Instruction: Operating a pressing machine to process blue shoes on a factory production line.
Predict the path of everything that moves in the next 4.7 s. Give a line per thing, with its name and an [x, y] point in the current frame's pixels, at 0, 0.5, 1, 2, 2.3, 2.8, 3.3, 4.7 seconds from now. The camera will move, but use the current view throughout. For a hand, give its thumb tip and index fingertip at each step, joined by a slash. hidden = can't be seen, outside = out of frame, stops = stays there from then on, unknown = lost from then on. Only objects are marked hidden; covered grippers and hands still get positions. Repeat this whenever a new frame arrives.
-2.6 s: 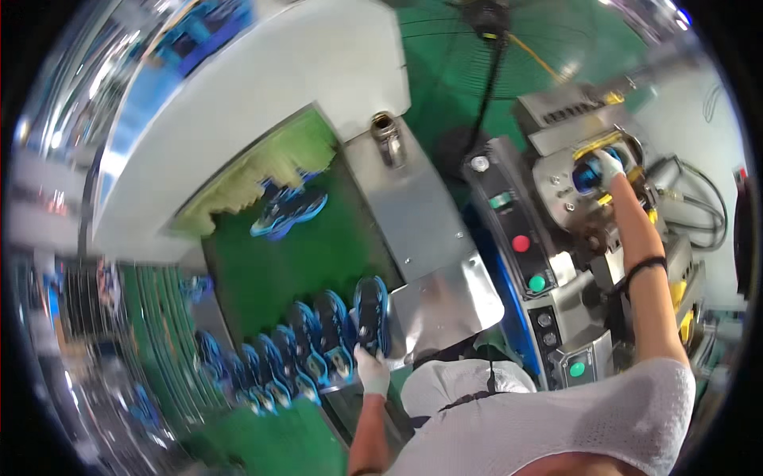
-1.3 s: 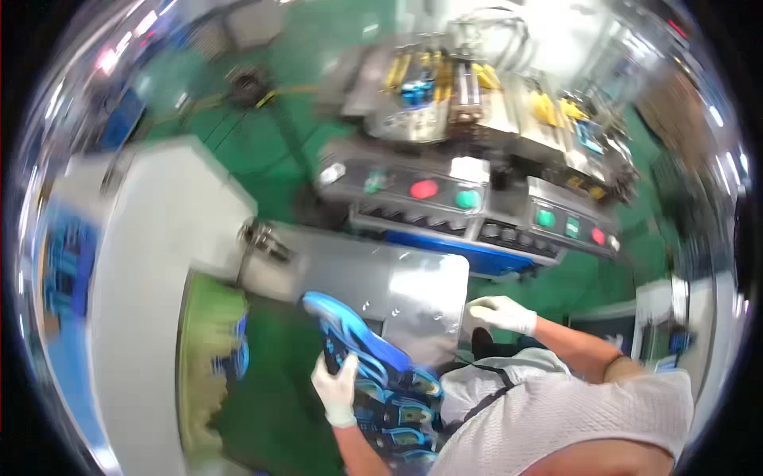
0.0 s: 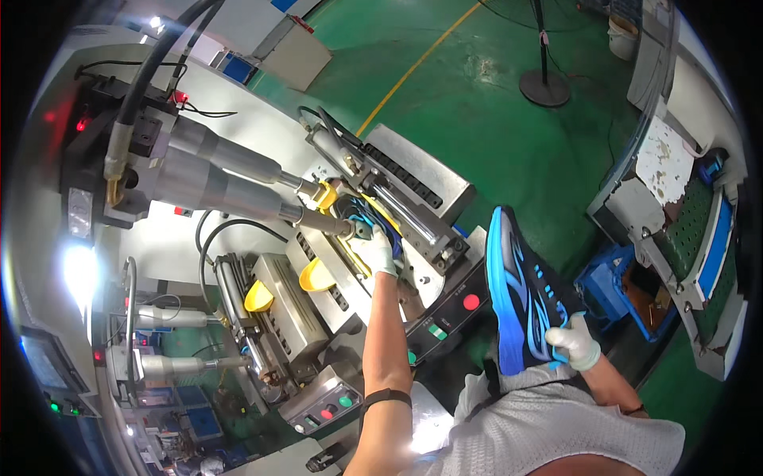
black and blue sneaker: hidden hidden hidden hidden hidden [462, 400] [683, 292] hidden
black and blue sneaker: [527, 295] [469, 294] [371, 228] [345, 228] stops
black and blue sneaker: [367, 226] [361, 264] [395, 433] [382, 467] [375, 475] [451, 474] hidden hidden
left hand: [377, 223]/[351, 226] [360, 277]/[359, 269] [417, 450]/[403, 447] [442, 461]/[442, 468] [451, 447]/[453, 451] [474, 419]/[472, 412] [650, 320]/[649, 294] outside
right hand: [546, 336]/[539, 292] [508, 321]/[505, 282] [377, 225]/[383, 202] [439, 438]/[427, 428] [435, 443]/[434, 435] [496, 413]/[505, 398] [691, 350]/[695, 338] [492, 368]/[491, 351]

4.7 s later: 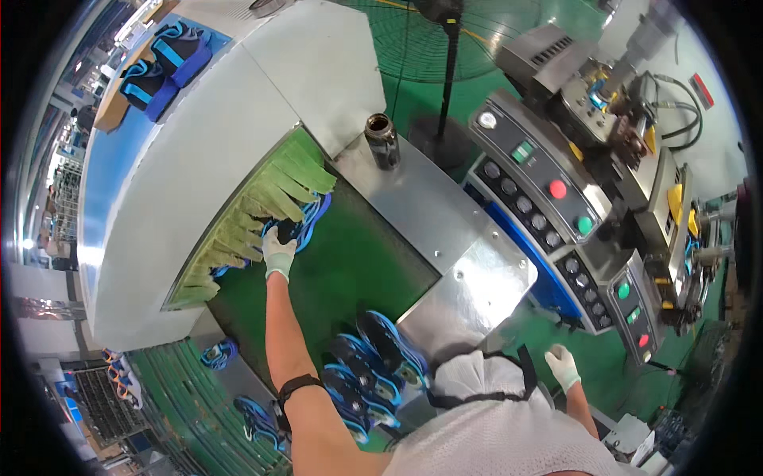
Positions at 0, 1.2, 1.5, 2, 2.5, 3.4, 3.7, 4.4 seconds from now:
black and blue sneaker: [600, 95] [600, 95] [600, 95] [549, 113] [560, 103] [416, 315] [421, 324] [421, 324]
black and blue sneaker: [298, 223] [592, 276] [668, 272] [678, 270] [663, 192] [577, 110] [590, 91] [590, 91]
black and blue sneaker: hidden hidden hidden hidden hidden [230, 259] [230, 259] [247, 252]
left hand: [293, 240]/[276, 226] [558, 223]/[568, 179] [579, 132]/[568, 103] [560, 114]/[545, 94] [549, 91]/[539, 88] [438, 346]/[412, 345] [419, 335]/[387, 331] [229, 244]/[215, 243]
right hand: [547, 355]/[552, 347] [571, 305]/[561, 293] [643, 314]/[630, 284] [652, 318]/[648, 286] [655, 225]/[645, 210] [566, 97]/[564, 100] [562, 171]/[575, 141] [577, 313]/[590, 290]

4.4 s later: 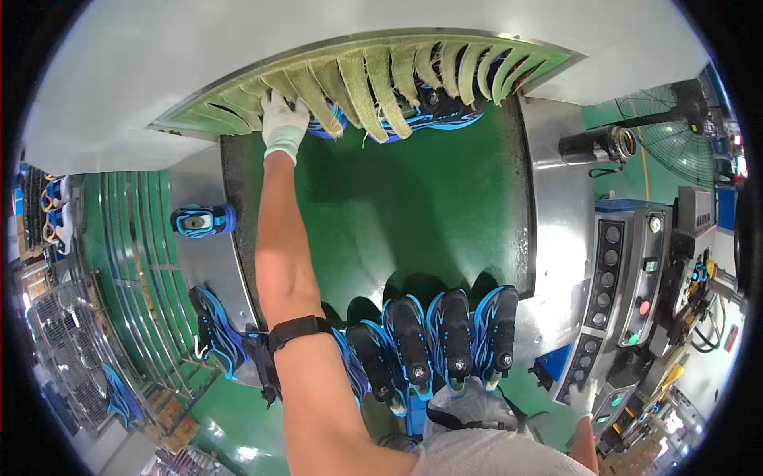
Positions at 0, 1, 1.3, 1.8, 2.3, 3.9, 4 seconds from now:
black and blue sneaker: [654, 405] [654, 405] [654, 405] [638, 384] [649, 414] [520, 322] [520, 322]
black and blue sneaker: [317, 120] [607, 355] [601, 444] outside [622, 440] hidden hidden
left hand: [301, 97]/[278, 83] [598, 388]/[603, 384] [640, 435]/[658, 426] [633, 379]/[646, 365] [645, 400]/[650, 388] [412, 128]/[413, 93] [410, 130]/[411, 96]
right hand: [571, 388]/[587, 376] [567, 383]/[589, 363] [589, 455]/[590, 444] outside/[559, 475] [615, 446]/[615, 438] [508, 339]/[527, 326] [509, 341]/[526, 327]

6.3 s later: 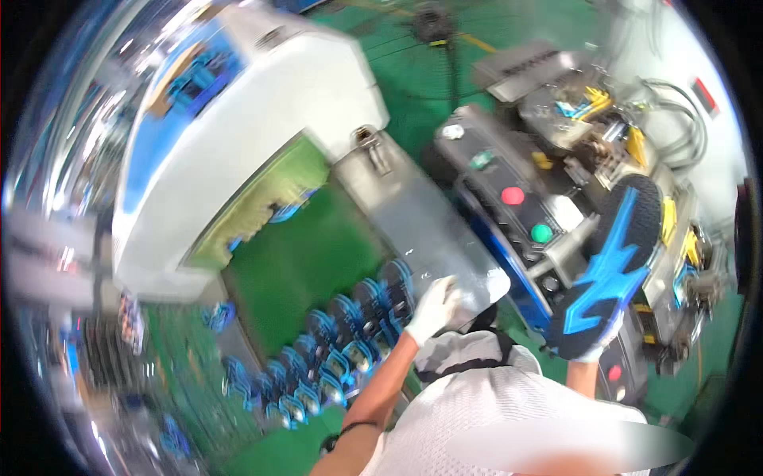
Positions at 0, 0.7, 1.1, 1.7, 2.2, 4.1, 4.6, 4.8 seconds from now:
black and blue sneaker: [575, 107] [575, 107] [575, 107] [575, 107] [554, 122] [407, 199] [398, 215] [398, 215]
black and blue sneaker: [608, 268] [601, 284] [616, 292] [602, 288] [617, 301] [564, 100] stops
left hand: [458, 293]/[452, 278] [457, 273]/[456, 261] [447, 270]/[444, 253] [543, 133]/[533, 106] [549, 125]/[537, 104] [393, 231]/[377, 213] [240, 264]/[229, 257] [240, 238]/[232, 236]
right hand: [614, 306]/[597, 286] [614, 325]/[602, 296] [619, 343]/[616, 310] [607, 334]/[612, 303] [615, 340]/[613, 312] [517, 249]/[526, 214] [530, 352]/[548, 327] [534, 373]/[555, 356]

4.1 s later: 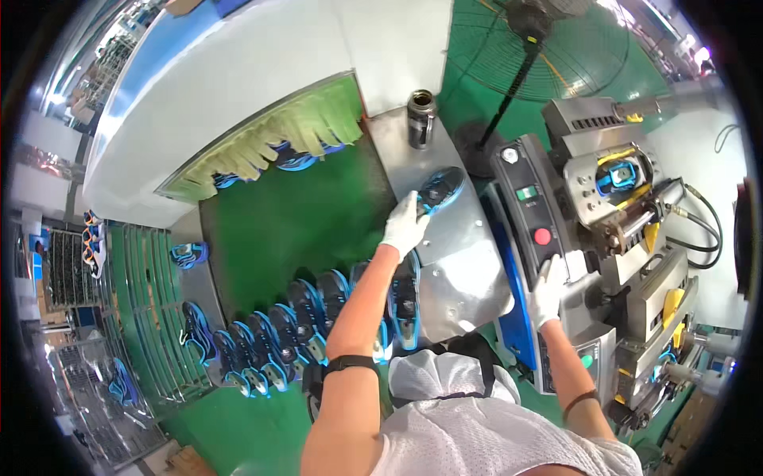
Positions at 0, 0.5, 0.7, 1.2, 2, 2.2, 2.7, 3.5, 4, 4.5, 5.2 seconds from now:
black and blue sneaker: [404, 300] [404, 300] [404, 300] [404, 300] [404, 300] [404, 300] [404, 300] [404, 300] [404, 300] [401, 287] [492, 361]
black and blue sneaker: [436, 193] [421, 199] stops
black and blue sneaker: [663, 361] [663, 361] [663, 361] [663, 361] [663, 361] [663, 361] [634, 337] [485, 329] [466, 288] [462, 287] [489, 398]
black and blue sneaker: [229, 178] [229, 178] [232, 185] [254, 227] [560, 403] [577, 444] [577, 454] [628, 331] [653, 334] stops
left hand: [412, 222]/[400, 198] [224, 209]/[213, 198] [229, 179]/[221, 175] [246, 222]/[242, 221] [609, 392]/[634, 385] [634, 363]/[643, 345] [633, 326]/[637, 314] [454, 330]/[451, 303] [446, 317]/[434, 290] [414, 318]/[385, 293] [462, 374]/[478, 345]
right hand: [528, 279]/[550, 251] [507, 375]/[529, 356] [505, 394]/[526, 384] [434, 356]/[460, 340] [546, 422]/[538, 411] [556, 460]/[563, 442] [558, 466]/[560, 452] [632, 325]/[632, 326] [552, 344]/[579, 325] [440, 304]/[470, 295] [480, 403]/[487, 397]

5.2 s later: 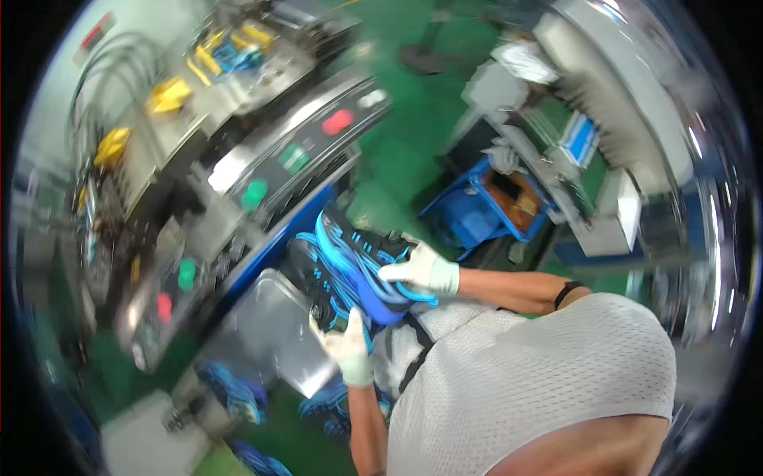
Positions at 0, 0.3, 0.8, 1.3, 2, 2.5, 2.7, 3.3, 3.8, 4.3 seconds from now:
black and blue sneaker: [324, 286] [477, 179] [568, 96] [570, 99] hidden hidden hidden hidden hidden hidden
black and blue sneaker: [372, 264] [518, 190] [591, 165] [609, 159] hidden hidden hidden hidden hidden hidden
black and blue sneaker: [82, 210] [82, 210] [82, 210] [82, 210] [82, 210] [82, 210] [82, 210] [82, 210] [104, 212] [87, 228]
black and blue sneaker: [261, 465] [261, 465] [261, 465] [261, 465] [251, 455] [266, 450] [272, 455] [190, 232] [225, 144] [181, 157]
left hand: [354, 312]/[316, 304] [467, 217]/[447, 180] [558, 108]/[555, 82] [346, 261]/[337, 260] [259, 451]/[251, 465] [285, 449]/[269, 459] [293, 443]/[269, 446] [105, 303]/[84, 299] [113, 215]/[94, 229] [89, 237]/[74, 246]
right hand: [382, 274]/[376, 257] [526, 211]/[524, 198] [591, 155]/[602, 166] [430, 184]/[421, 173] [402, 220]/[405, 211] [271, 376]/[256, 359] [287, 432]/[258, 429] [234, 226]/[216, 228] [268, 157]/[251, 150] [207, 165]/[204, 153]

